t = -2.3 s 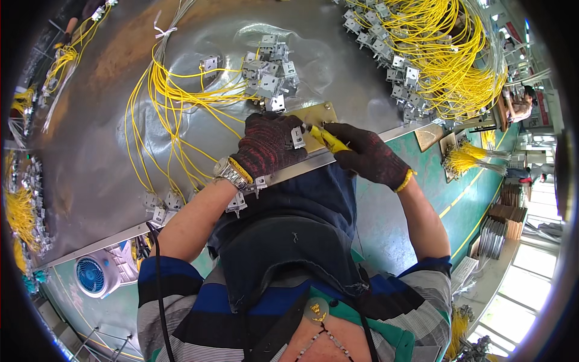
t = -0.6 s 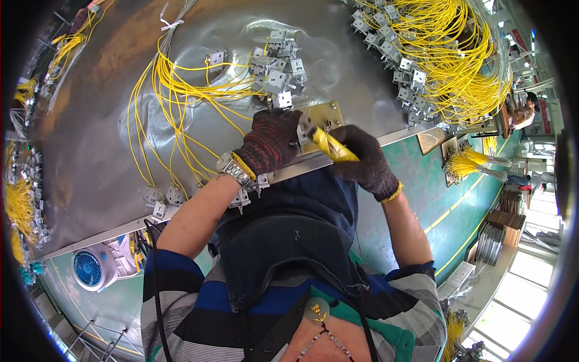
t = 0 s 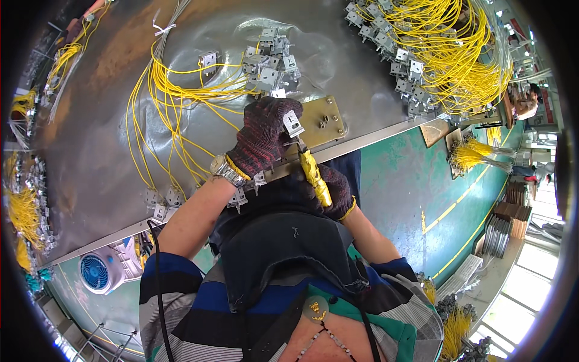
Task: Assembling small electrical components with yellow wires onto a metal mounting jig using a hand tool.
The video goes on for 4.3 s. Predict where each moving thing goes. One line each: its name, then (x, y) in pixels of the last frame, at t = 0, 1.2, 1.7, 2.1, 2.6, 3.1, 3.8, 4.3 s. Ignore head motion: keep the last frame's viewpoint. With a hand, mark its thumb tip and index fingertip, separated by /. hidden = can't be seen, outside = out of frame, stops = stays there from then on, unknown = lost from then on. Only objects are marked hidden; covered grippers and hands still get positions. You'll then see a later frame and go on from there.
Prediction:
yellow-handled pliers: (311, 170) (304, 96) (298, 125) (300, 128) (310, 135) (324, 142) (325, 136) (325, 172)
metal component with yellow wire: (292, 124) (267, 165) hidden hidden hidden hidden hidden hidden
metal component with yellow wire: hidden hidden (279, 124) (285, 127) (294, 129) (298, 132) (299, 127) (295, 126)
left hand: (290, 130)/(297, 110) (284, 156)/(266, 141) (275, 156)/(266, 119) (282, 154)/(277, 121) (300, 155)/(292, 116) (302, 149)/(296, 122) (306, 147)/(294, 119) (288, 136)/(297, 115)
right hand: (324, 171)/(298, 167) (291, 115)/(296, 92) (277, 137)/(284, 116) (289, 136)/(297, 120) (299, 152)/(303, 124) (333, 157)/(324, 134) (331, 148)/(327, 126) (335, 181)/(314, 169)

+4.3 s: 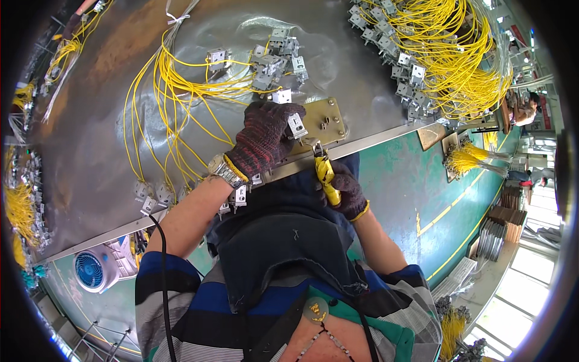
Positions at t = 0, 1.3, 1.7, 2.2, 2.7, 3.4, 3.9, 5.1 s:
yellow-handled pliers: (325, 173) (319, 171) (316, 158) (312, 126) (290, 99) (311, 105) (308, 123) (325, 140)
metal component with yellow wire: (296, 126) (290, 126) (293, 123) (274, 146) hidden hidden hidden hidden
metal component with yellow wire: (282, 97) (282, 97) (282, 97) (282, 97) (273, 96) (289, 103) (292, 126) (299, 131)
left hand: (289, 136)/(299, 115) (288, 135)/(293, 112) (282, 139)/(284, 112) (288, 156)/(278, 133) (278, 134)/(257, 87) (290, 134)/(271, 86) (283, 156)/(281, 119) (306, 148)/(298, 123)
right hand: (335, 181)/(314, 169) (314, 194)/(309, 177) (317, 168)/(321, 155) (302, 141)/(311, 121) (281, 118)/(284, 100) (290, 114)/(291, 98) (293, 135)/(299, 117) (334, 157)/(326, 131)

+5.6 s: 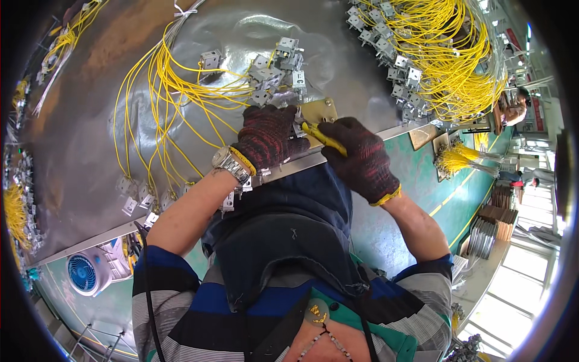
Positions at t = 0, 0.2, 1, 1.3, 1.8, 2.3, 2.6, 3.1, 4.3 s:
yellow-handled pliers: (322, 137) (324, 136) (320, 169) (289, 100) (284, 54) (306, 128) (296, 122) (313, 119) (328, 142)
metal component with yellow wire: (298, 127) (298, 129) (291, 124) (281, 144) hidden hidden hidden hidden hidden
metal component with yellow wire: hidden hidden hidden hidden (241, 112) (247, 110) (255, 109) (291, 123) (295, 133)
left hand: (305, 145)/(293, 118) (301, 152)/(293, 117) (285, 137)/(293, 112) (288, 173)/(275, 137) (258, 159)/(243, 120) (251, 141)/(229, 107) (255, 136)/(241, 104) (281, 163)/(279, 111) (299, 150)/(295, 123)
right hand: (328, 151)/(325, 127) (323, 152)/(326, 126) (325, 172)/(304, 167) (276, 116)/(280, 100) (271, 75)/(280, 54) (295, 147)/(294, 131) (282, 134)/(282, 121) (292, 135)/(297, 122) (336, 159)/(328, 130)

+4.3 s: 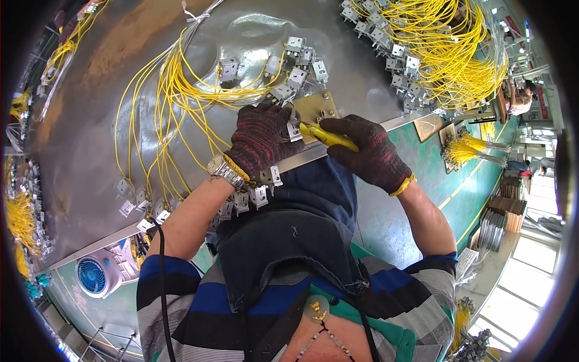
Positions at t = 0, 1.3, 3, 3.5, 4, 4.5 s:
yellow-handled pliers: (326, 136) (314, 135) (311, 130) (321, 136) stops
metal component with yellow wire: (281, 93) (281, 93) (291, 124) stops
left hand: (298, 145)/(293, 119) (279, 130)/(269, 102) (292, 150)/(287, 114) (296, 147)/(292, 121) (303, 144)/(293, 119) (288, 141)/(288, 113)
right hand: (334, 153)/(325, 124) (307, 153)/(300, 147) (298, 145)/(296, 113) (326, 148)/(321, 127) (323, 143)/(319, 123) (321, 158)/(320, 130)

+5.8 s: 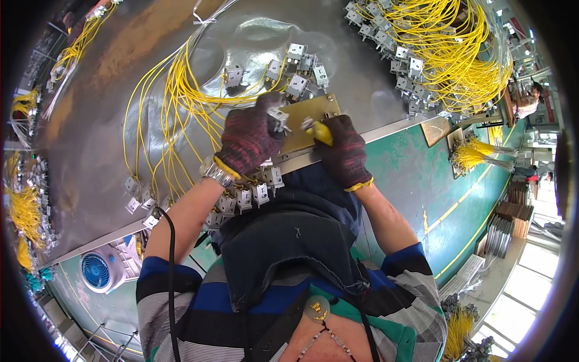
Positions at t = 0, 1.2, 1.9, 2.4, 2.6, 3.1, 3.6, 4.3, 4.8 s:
yellow-handled pliers: (319, 132) (289, 81) (289, 80) (315, 118) (308, 123) (319, 129) (327, 139) (328, 128) (295, 78)
metal component with yellow wire: (296, 86) hidden (284, 93) (297, 121) (291, 124) (299, 127) (301, 131) (297, 129) hidden
left hand: (282, 138)/(272, 102) (265, 118)/(262, 95) (266, 117)/(268, 96) (269, 139)/(279, 116) (272, 145)/(281, 119) (304, 146)/(296, 116) (306, 147)/(301, 122) (309, 148)/(297, 118) (283, 174)/(272, 168)
right hand: (318, 139)/(322, 120) (285, 95)/(286, 73) (290, 95)/(292, 77) (300, 129)/(305, 116) (295, 135)/(299, 116) (318, 145)/(320, 117) (335, 153)/(326, 129) (322, 147)/(325, 117) (292, 90)/(298, 72)

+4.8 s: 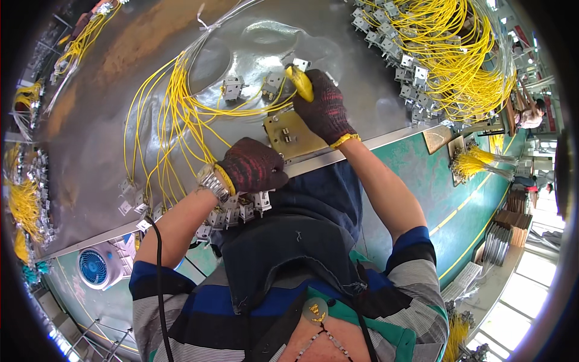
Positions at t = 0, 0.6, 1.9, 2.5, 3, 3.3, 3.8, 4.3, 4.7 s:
yellow-handled pliers: (300, 82) (304, 71) (315, 106) (305, 128) (316, 131) (336, 140) (327, 147) (326, 140) (337, 153)
metal component with yellow wire: (299, 65) hidden (293, 112) (289, 123) (300, 135) (300, 137) (300, 136) (302, 129) (297, 130)
left hand: (284, 180)/(274, 172) (280, 153)/(271, 105) (274, 125)/(277, 110) (269, 134)/(278, 123) (304, 156)/(293, 119) (306, 152)/(299, 125) (307, 149)/(300, 126) (309, 148)/(299, 122) (295, 144)/(299, 118)
right hand: (297, 95)/(303, 77) (298, 93)/(297, 74) (304, 121)/(304, 113) (295, 140)/(300, 120) (309, 150)/(313, 118) (339, 159)/(336, 127) (333, 159)/(327, 136) (327, 152)/(326, 132) (334, 180)/(330, 150)

